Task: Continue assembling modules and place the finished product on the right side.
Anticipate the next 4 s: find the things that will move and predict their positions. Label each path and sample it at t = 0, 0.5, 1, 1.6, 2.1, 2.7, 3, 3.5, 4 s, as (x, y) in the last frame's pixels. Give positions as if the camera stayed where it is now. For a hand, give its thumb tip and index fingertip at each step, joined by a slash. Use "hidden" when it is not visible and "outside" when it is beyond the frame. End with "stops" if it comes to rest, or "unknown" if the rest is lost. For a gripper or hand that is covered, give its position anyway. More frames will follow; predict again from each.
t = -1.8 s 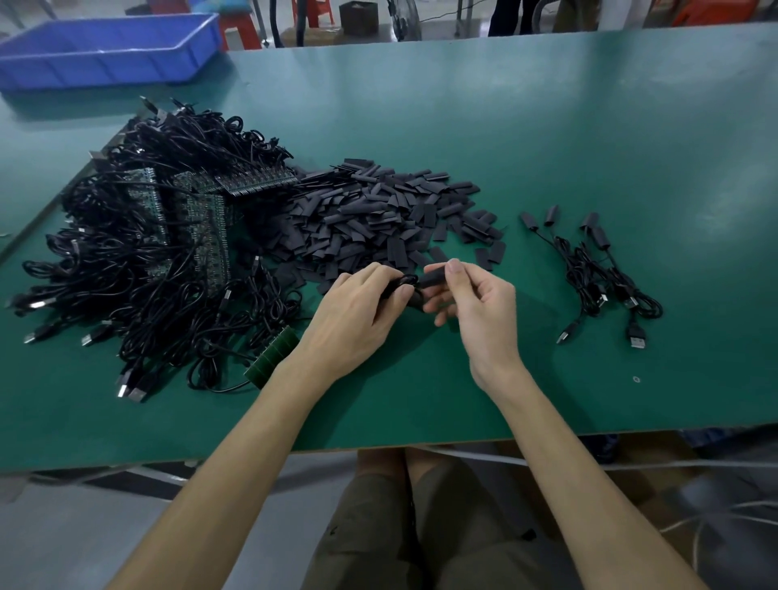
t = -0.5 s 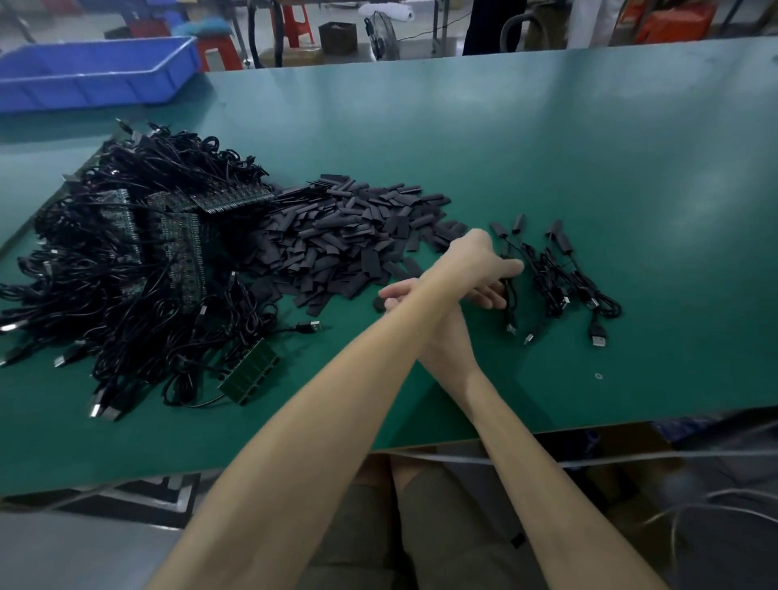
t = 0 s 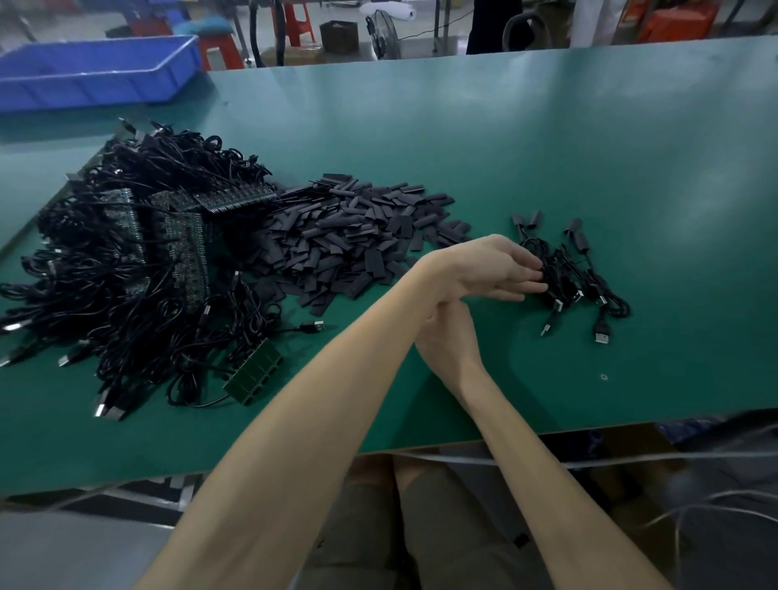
black USB cable with sleeved module: (547, 273) (532, 265) stops
green circuit board panel with cables: (253, 371) (253, 371) (259, 376) (348, 346) (350, 348) (304, 362) (280, 370) (237, 384) (237, 384)
black USB cable with small green board: hidden hidden hidden (310, 297) (312, 298) (324, 285) (338, 284) (386, 283) (363, 279)
left hand: (522, 279)/(532, 271) (420, 267)/(427, 267) (270, 358)/(236, 349) (348, 322)/(348, 313) (350, 321)/(345, 319) (241, 345)/(250, 353) (329, 306)/(317, 295) (404, 281)/(402, 279) (379, 272)/(377, 272)

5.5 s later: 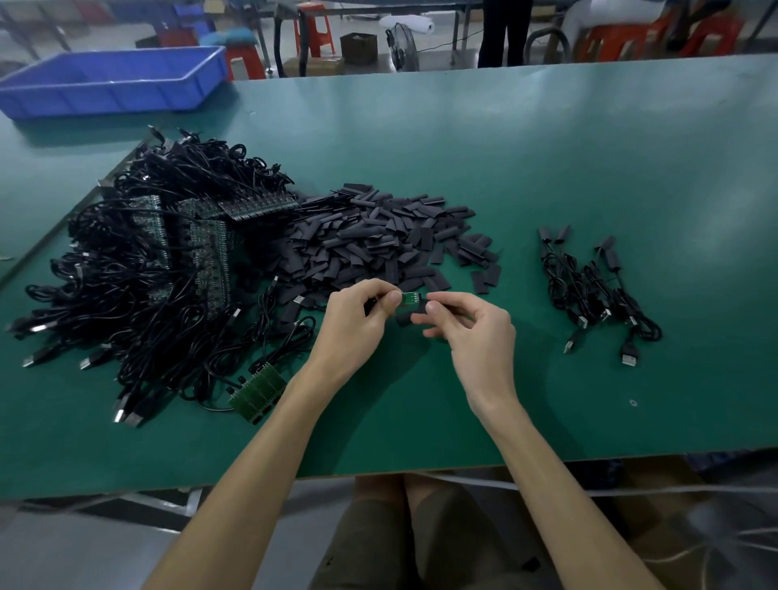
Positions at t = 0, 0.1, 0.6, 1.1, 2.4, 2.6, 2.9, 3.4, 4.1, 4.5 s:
black USB cable with small green board: (379, 302) (377, 299) (379, 300) (381, 302) (386, 311) (386, 311) (387, 312) stops
flat black sleeve: (442, 308) (438, 304) (454, 298) (453, 301) (448, 310) (448, 310) (440, 315) (432, 321) (439, 311) (449, 309)
left hand: (392, 292)/(400, 296) (391, 292)/(399, 295) (396, 292)/(402, 295) (399, 294)/(404, 298) (404, 299)/(411, 317) (405, 298)/(412, 317) (396, 305)/(404, 318) (389, 306)/(398, 320) (416, 311)/(420, 300) (414, 311)/(415, 310)
right hand: (432, 306)/(431, 299) (418, 311)/(426, 295) (442, 304)/(441, 295) (439, 301)/(437, 291) (435, 309)/(432, 301) (438, 309)/(434, 304) (429, 317)/(424, 305) (423, 328)/(418, 312) (449, 295)/(437, 317) (442, 303)/(439, 303)

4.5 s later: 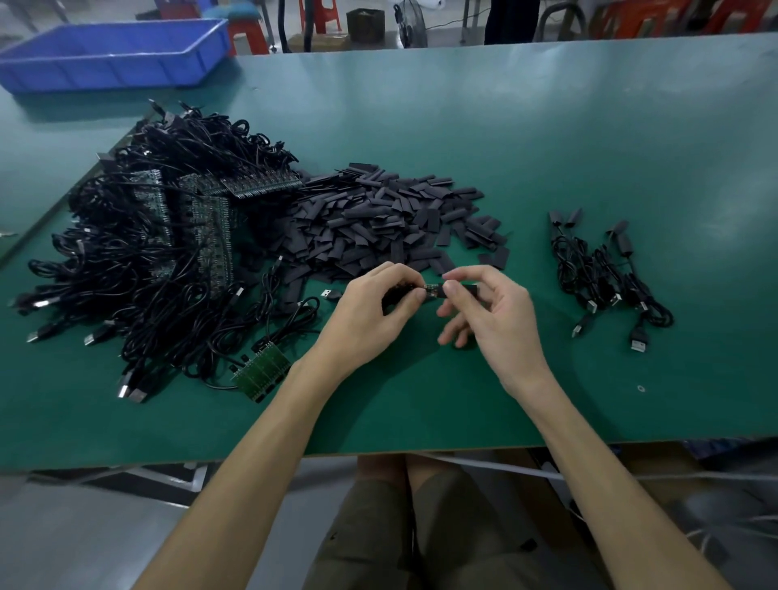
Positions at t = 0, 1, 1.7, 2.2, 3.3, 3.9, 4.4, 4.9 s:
black USB cable with small green board: (399, 293) (404, 294) (405, 296) (405, 297) (415, 297) (414, 298) (409, 299) (401, 289)
flat black sleeve: (457, 290) (453, 295) (455, 300) (451, 303) hidden hidden hidden (441, 290)
right hand: (449, 284)/(446, 284) (441, 299)/(440, 283) (434, 309)/(436, 291) (430, 312)/(433, 296) (439, 302)/(437, 309) (438, 306)/(437, 313) (436, 304)/(434, 309) (442, 292)/(437, 287)

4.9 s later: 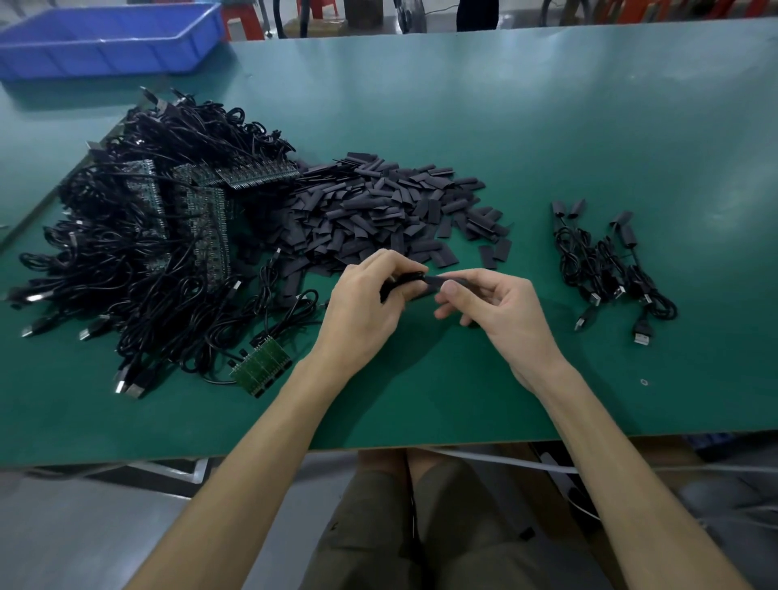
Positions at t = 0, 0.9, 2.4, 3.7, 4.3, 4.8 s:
green circuit board panel with cables: (260, 366) (260, 366) (260, 366) hidden (324, 342) (410, 333)
black USB cable with small green board: (402, 282) (408, 287) (515, 235) (573, 253) stops
flat black sleeve: (442, 283) (447, 284) (530, 181) (564, 209) stops
left hand: (420, 284)/(421, 273) (424, 289)/(422, 282) (520, 209)/(506, 237) (365, 293)/(352, 275) (341, 316)/(323, 310) (408, 316)/(406, 303)
right hand: (443, 285)/(439, 280) (449, 285)/(450, 272) (432, 303)/(433, 290) (429, 302)/(426, 288) (415, 310)/(412, 297) (418, 322)/(421, 313)

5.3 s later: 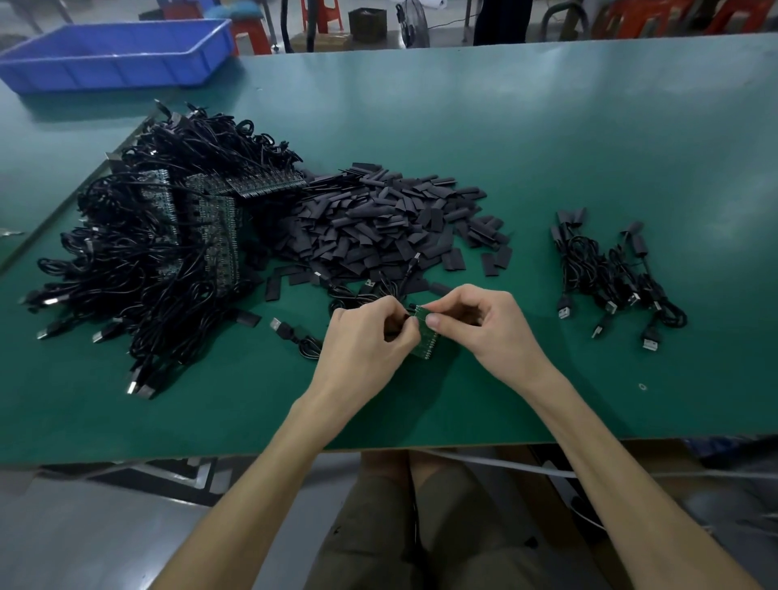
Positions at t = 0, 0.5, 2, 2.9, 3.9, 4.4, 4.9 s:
green circuit board panel with cables: (421, 335) (415, 343) (302, 359) stops
black USB cable with small green board: (362, 297) (375, 293) (328, 315) (319, 320) stops
flat black sleeve: hidden (454, 259) (454, 259) (453, 261) (456, 268) (444, 273) (444, 276)
left hand: (413, 316)/(403, 335) (406, 318)/(396, 338) (404, 266)/(413, 279) (395, 269)/(402, 284) (387, 267)/(393, 294) stops
right hand: (427, 321)/(427, 314) (445, 298)/(442, 291) (456, 297)/(471, 271) (473, 270)/(465, 252) (450, 277)/(452, 257) (447, 278)/(443, 272) (448, 278)/(443, 276)

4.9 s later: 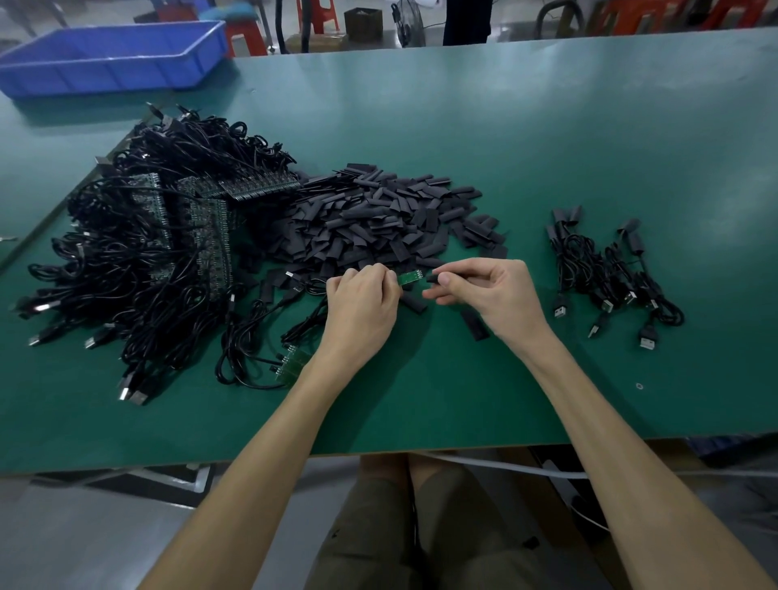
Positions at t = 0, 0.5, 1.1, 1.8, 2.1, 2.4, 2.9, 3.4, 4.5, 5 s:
left hand: (383, 269)/(388, 298) (387, 272)/(389, 301) (390, 272)/(390, 302) (403, 277)/(399, 303) (394, 273)/(395, 297) (398, 276)/(402, 303) (414, 291)/(418, 278) (404, 284)/(416, 279) (428, 293)/(427, 290) (424, 288)/(427, 286)
right hand: (442, 278)/(437, 276) (443, 277)/(438, 273) (443, 276)/(438, 271) (445, 279)/(438, 272) (435, 290)/(429, 279) (428, 296)/(426, 281) (439, 273)/(434, 280) (431, 274)/(441, 305) (433, 280)/(432, 297) (435, 283)/(432, 299)

